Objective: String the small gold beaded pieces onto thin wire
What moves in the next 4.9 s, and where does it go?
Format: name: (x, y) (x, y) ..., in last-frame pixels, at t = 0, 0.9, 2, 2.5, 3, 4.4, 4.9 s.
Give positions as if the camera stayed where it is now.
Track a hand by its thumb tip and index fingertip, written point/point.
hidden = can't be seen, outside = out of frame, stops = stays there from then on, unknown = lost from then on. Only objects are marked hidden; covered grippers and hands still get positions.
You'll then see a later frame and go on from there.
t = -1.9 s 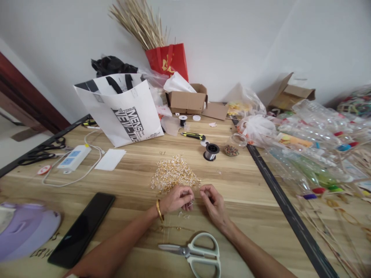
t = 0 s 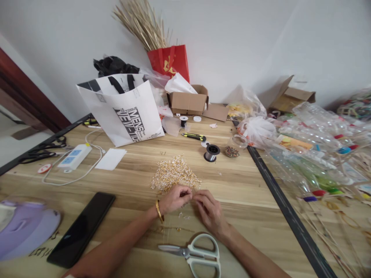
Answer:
left hand: (194, 197)/(190, 202) (195, 194)/(190, 200) (193, 195)/(192, 200) (194, 195)/(190, 200) (193, 195)/(191, 200) (191, 198)/(195, 195) (193, 197)/(196, 199)
right hand: (198, 202)/(191, 200) (196, 204)/(193, 197) (199, 199)/(197, 196) (202, 193)/(199, 193) (200, 195)/(197, 194) (200, 194)/(198, 198) (200, 194)/(198, 198)

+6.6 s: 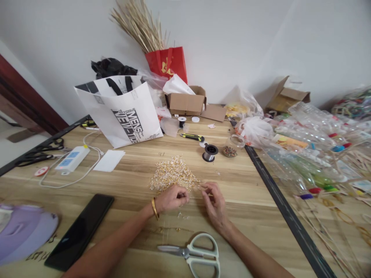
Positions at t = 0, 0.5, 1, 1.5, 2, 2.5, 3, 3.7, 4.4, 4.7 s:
left hand: (188, 201)/(187, 205) (193, 195)/(191, 199) (196, 200)/(195, 204) (196, 198)/(193, 202) (196, 200)/(194, 204) (194, 199)/(193, 203) (195, 201)/(193, 205) (197, 198)/(193, 204) (196, 196)/(193, 202) (194, 198)/(190, 200)
right hand: (204, 193)/(201, 189) (200, 197)/(198, 199) (199, 199)/(196, 200) (200, 196)/(198, 200) (198, 197)/(197, 201) (200, 198)/(197, 199) (198, 198)/(195, 200) (198, 199)/(195, 201) (197, 200)/(194, 202) (199, 197)/(197, 200)

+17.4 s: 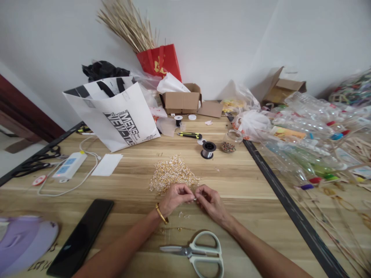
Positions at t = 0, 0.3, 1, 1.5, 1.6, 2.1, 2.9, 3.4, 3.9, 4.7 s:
left hand: (197, 198)/(194, 198) (196, 197)/(192, 197) (195, 196)/(191, 196) (195, 195)/(190, 195) (195, 195)/(189, 195) (195, 197)/(191, 198) (193, 192)/(191, 192) (192, 192)/(193, 191) (194, 197)/(195, 200) (194, 197)/(194, 200)
right hand: (195, 194)/(197, 198) (196, 194)/(196, 197) (197, 193)/(196, 197) (201, 190)/(199, 184) (202, 191)/(199, 183) (197, 197)/(192, 196) (197, 194)/(197, 198) stops

